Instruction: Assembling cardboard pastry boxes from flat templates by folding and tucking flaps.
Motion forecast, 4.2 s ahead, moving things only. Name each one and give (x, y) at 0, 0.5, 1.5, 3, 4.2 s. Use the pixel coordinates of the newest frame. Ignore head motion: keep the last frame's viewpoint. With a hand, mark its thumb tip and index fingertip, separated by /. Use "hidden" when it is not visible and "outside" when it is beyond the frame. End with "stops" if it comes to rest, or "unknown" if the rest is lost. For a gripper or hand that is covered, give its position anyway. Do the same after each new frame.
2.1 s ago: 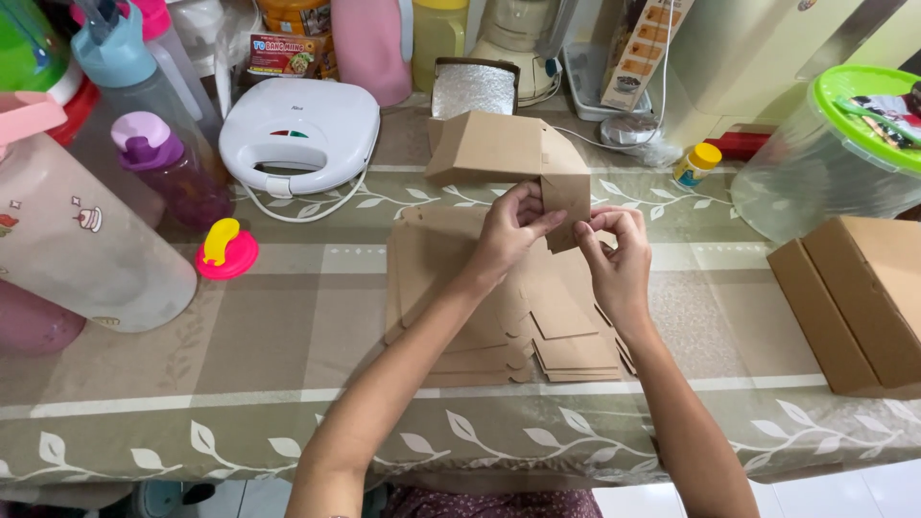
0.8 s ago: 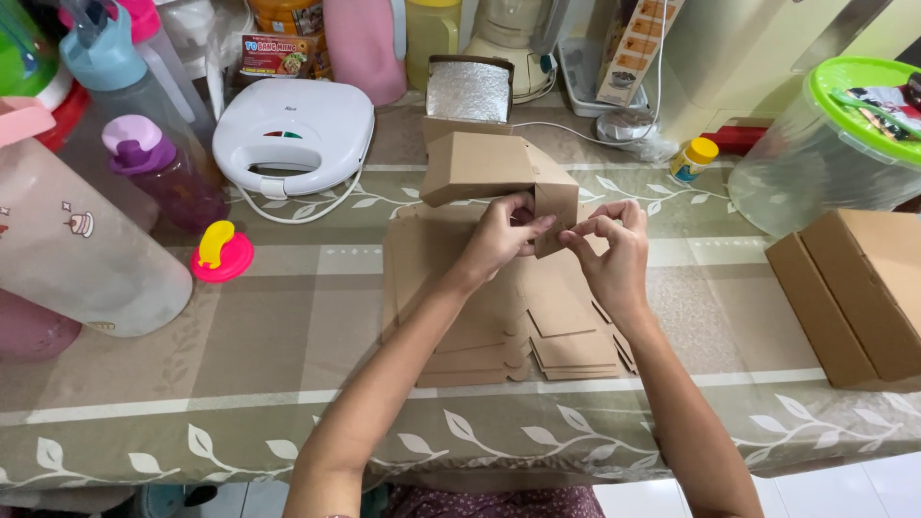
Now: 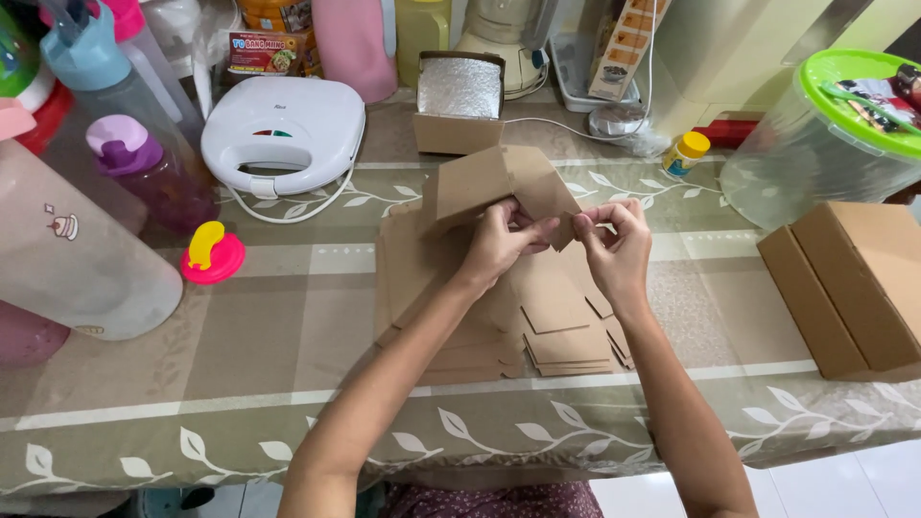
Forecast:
brown cardboard clamshell pastry box: (504, 194) (500, 198) (488, 195) (462, 221) (465, 221)
left hand: (562, 219)/(542, 221) (558, 218)/(540, 209) (551, 222)/(528, 218) (504, 219)/(503, 219) (505, 224)/(498, 218)
right hand: (579, 214)/(584, 218) (567, 218)/(573, 200) (590, 199)/(608, 179) (525, 220)/(546, 212) (529, 222)/(541, 207)

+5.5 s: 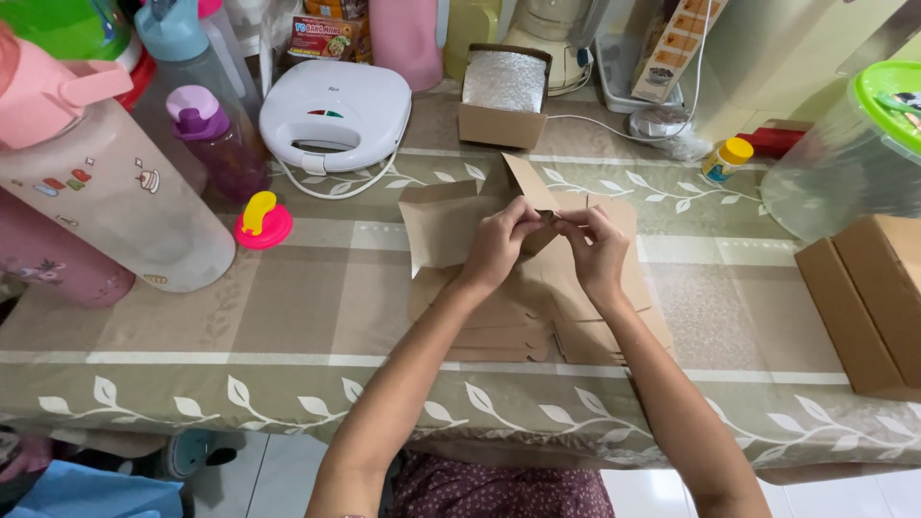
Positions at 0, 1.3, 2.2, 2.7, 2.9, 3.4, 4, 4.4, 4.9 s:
brown cardboard clamshell pastry box: (492, 213) (505, 193) (507, 190) (502, 196) (504, 206) (535, 199) (542, 195) (558, 194) (549, 191)
left hand: (542, 223)/(536, 221) (540, 210)/(526, 210) (542, 213)/(529, 210) (544, 225)/(530, 236) (554, 236)/(534, 218) (548, 210)/(533, 185) (539, 215)/(526, 209) (542, 224)/(532, 219) (533, 224)/(523, 221)
right hand: (557, 221)/(560, 211) (543, 231)/(556, 232) (554, 227)/(562, 227) (559, 226)/(575, 213) (541, 242)/(557, 195) (564, 241)/(588, 177) (546, 239)/(572, 186) (555, 233)/(556, 221) (547, 236)/(551, 236)

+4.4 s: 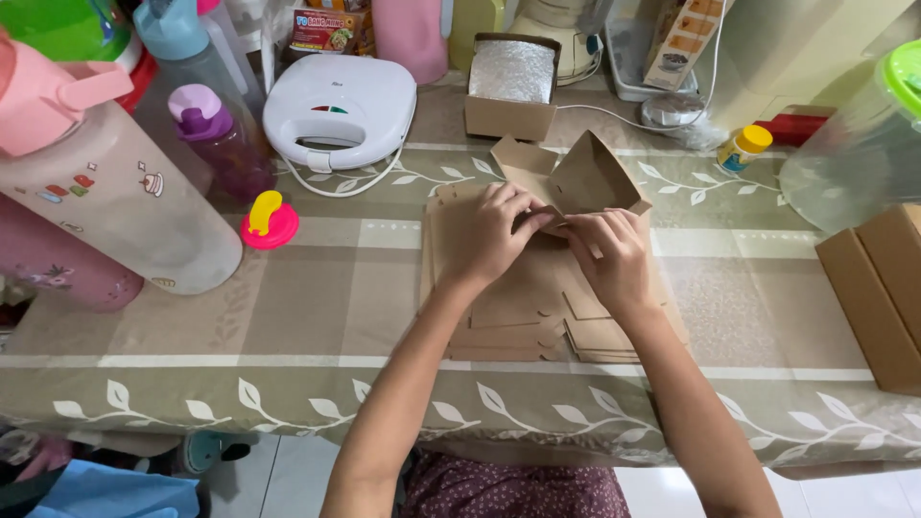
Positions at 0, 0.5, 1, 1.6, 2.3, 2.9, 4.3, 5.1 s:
left hand: (551, 221)/(541, 216) (542, 221)/(531, 218) (538, 225)/(542, 202) (554, 244)/(559, 230) (552, 246)/(556, 231) (553, 240)/(559, 229) (543, 237)/(549, 229) (541, 244)/(549, 233)
right hand: (565, 230)/(565, 219) (556, 234)/(561, 233) (575, 232)/(571, 236) (570, 244)/(563, 246) (565, 242)/(560, 245) (563, 237)/(564, 245) (556, 243)/(557, 247) (551, 246)/(555, 250)

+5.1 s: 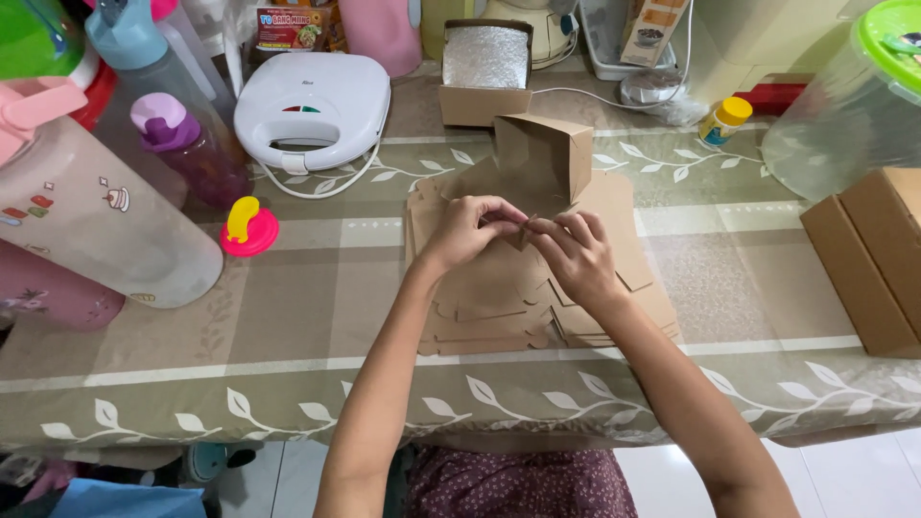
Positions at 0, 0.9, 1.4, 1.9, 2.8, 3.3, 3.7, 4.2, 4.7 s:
brown cardboard clamshell pastry box: (527, 176) (521, 178) (520, 182) (535, 190) (540, 196) (538, 195) (541, 193) (523, 194) (530, 187)
left hand: (521, 232)/(528, 221) (521, 233)/(527, 225) (525, 254)/(513, 243) (512, 264)/(504, 242) (509, 266)/(503, 247) (510, 258)/(507, 251) (523, 241)/(511, 230) (509, 258)/(511, 238) (525, 240)/(518, 244)
right hand: (529, 234)/(534, 237) (530, 232)/(531, 244) (532, 226)/(526, 207) (516, 241)/(507, 246) (533, 240)/(526, 248) (532, 247)/(522, 253) (521, 234)/(506, 235) (569, 246)/(547, 237) (537, 243)/(538, 234)

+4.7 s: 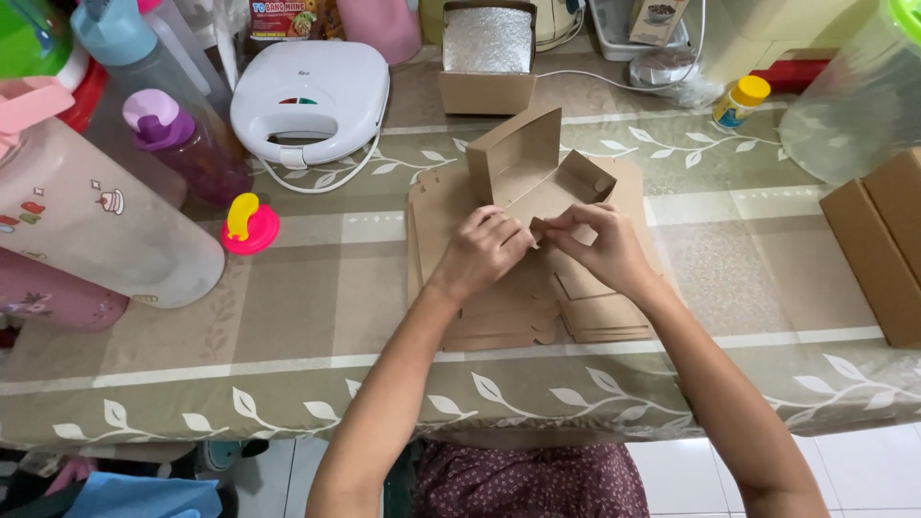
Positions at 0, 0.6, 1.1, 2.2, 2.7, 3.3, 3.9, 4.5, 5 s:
right hand: (544, 237)/(545, 228) (549, 236)/(539, 231) (551, 232)/(546, 227) (548, 231)/(542, 227) (546, 228)/(543, 226) (543, 240)/(539, 234) (536, 220)/(532, 228) (534, 227)/(527, 217) (550, 242)/(536, 237)

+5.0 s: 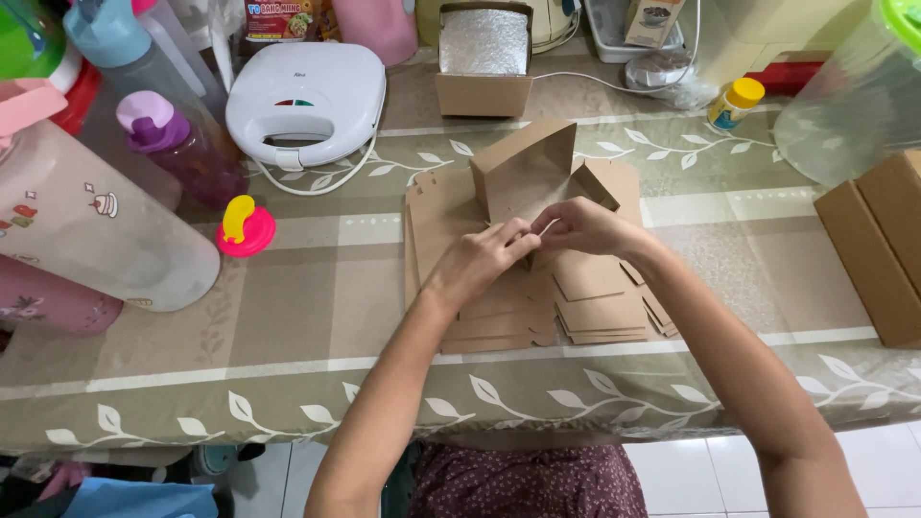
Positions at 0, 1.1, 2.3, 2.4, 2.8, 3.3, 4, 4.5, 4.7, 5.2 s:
brown cardboard clamshell pastry box: (538, 189) (539, 189) (517, 191) (504, 183) (476, 188) (530, 209) (540, 220) (545, 199) (506, 162) (439, 166)
left hand: (515, 244)/(525, 246) (521, 278)/(527, 251) (539, 265)/(530, 251) (539, 243)/(529, 235) (525, 215)/(506, 212) (503, 202)/(463, 171) (493, 202)/(480, 217) (501, 187)/(479, 189) (471, 161)/(443, 171) (400, 156)/(382, 181)
right hand: (547, 244)/(533, 239) (525, 250)/(524, 256) (538, 246)/(530, 240) (544, 208)/(538, 178) (506, 258)/(536, 188) (586, 205)/(580, 189) (582, 205)/(594, 188) (591, 190)/(598, 174) (560, 110)/(560, 96) (503, 109)/(498, 90)

